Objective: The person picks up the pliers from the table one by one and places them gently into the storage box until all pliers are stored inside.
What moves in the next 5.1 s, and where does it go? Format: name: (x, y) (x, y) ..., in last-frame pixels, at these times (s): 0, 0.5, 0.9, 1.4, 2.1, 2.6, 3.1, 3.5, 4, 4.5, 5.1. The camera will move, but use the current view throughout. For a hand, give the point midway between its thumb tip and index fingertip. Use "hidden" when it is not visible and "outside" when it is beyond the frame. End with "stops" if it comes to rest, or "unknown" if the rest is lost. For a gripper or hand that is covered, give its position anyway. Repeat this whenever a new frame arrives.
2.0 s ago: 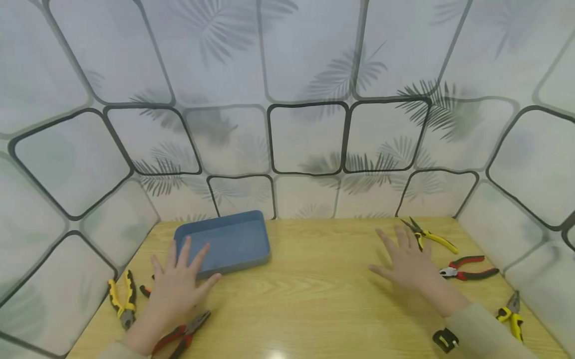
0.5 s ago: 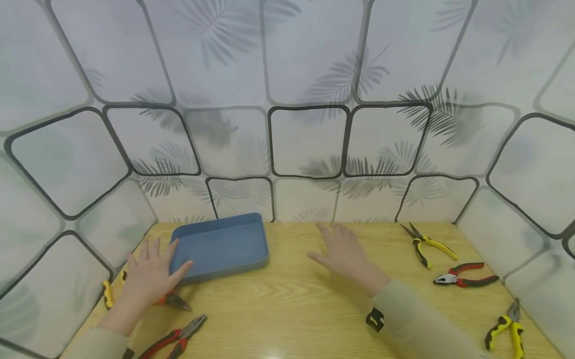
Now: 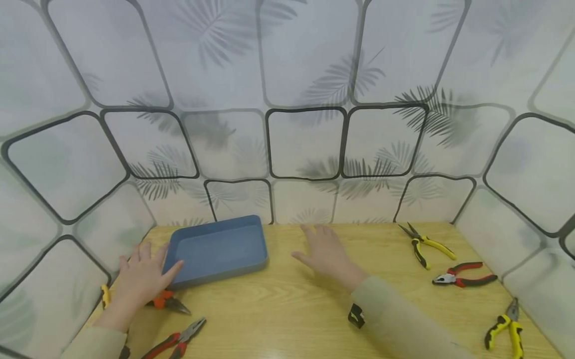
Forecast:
blue plastic tray: (217, 250) (217, 250) (217, 250) (217, 250) (217, 250) (221, 251) (227, 252) (231, 252) (237, 253) (243, 255) (252, 258)
left hand: (176, 252) (170, 252) (170, 255) (171, 262) (171, 264) (171, 263) (179, 264) (184, 266) (189, 267) (196, 268) (205, 271)
right hand: (297, 238) (284, 237) (276, 240) (272, 241) (269, 245) (270, 245) (276, 248) (280, 248) (286, 249) (292, 251) (302, 256)

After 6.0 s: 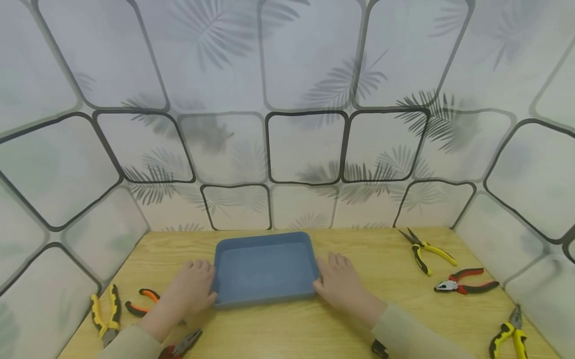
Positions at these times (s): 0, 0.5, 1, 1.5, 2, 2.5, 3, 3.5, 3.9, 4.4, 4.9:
blue plastic tray: (266, 269) (274, 272) (283, 274) (291, 277) (296, 280) stops
left hand: (216, 281) (223, 281) (230, 282) (237, 284) (243, 286) (243, 287) (243, 290) (243, 289) (242, 295) (237, 295) (227, 291)
right hand: (320, 271) (329, 274) (339, 278) (347, 282) (353, 285) (352, 278) stops

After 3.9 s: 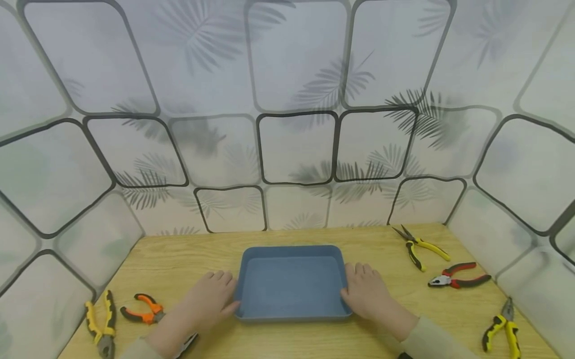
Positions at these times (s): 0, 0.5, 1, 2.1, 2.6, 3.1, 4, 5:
left hand: (237, 296) (232, 296) (222, 293) (190, 292) (176, 298) (169, 300) (162, 309) (154, 310)

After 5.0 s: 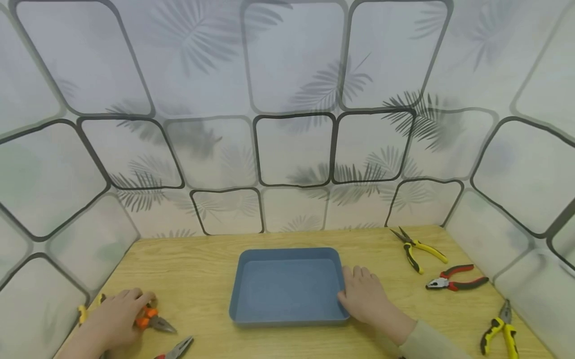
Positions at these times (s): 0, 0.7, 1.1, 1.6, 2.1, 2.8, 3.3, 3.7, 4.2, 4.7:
orange-handled needle-nose pliers: (147, 318) (148, 318) (150, 316) (154, 313) (158, 305) (166, 296) (173, 290) (183, 290) (195, 287) (207, 284)
left hand: (148, 314) (147, 318) (150, 318) (153, 318) (159, 310) (167, 303) (176, 298) (185, 297) (198, 293) (207, 290)

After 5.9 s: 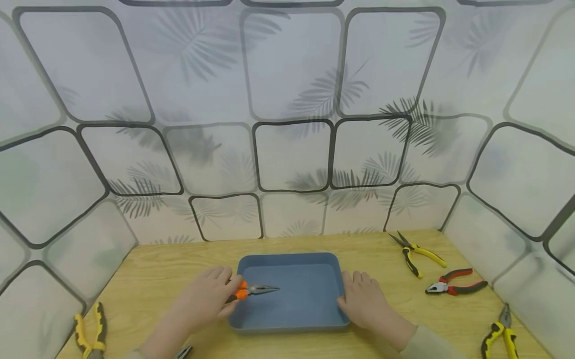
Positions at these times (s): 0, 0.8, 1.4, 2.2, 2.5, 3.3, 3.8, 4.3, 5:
orange-handled needle-nose pliers: (240, 291) (259, 297) (271, 301) (280, 309) (282, 311) (280, 317) stops
left hand: (240, 292) (258, 298) (271, 301) (279, 308) (279, 312) (277, 310) (275, 308) (268, 306) (260, 303)

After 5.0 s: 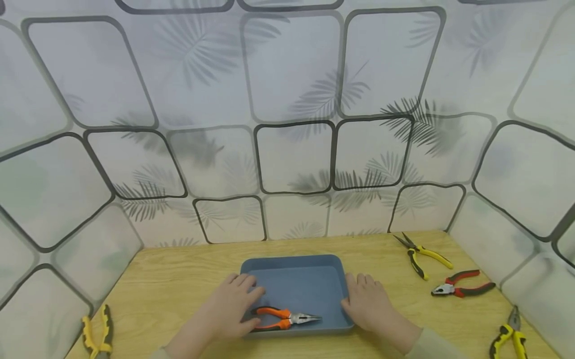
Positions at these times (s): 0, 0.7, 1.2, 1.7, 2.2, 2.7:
left hand: (264, 305) (250, 304) (242, 305) (234, 310) (219, 316) (203, 321)

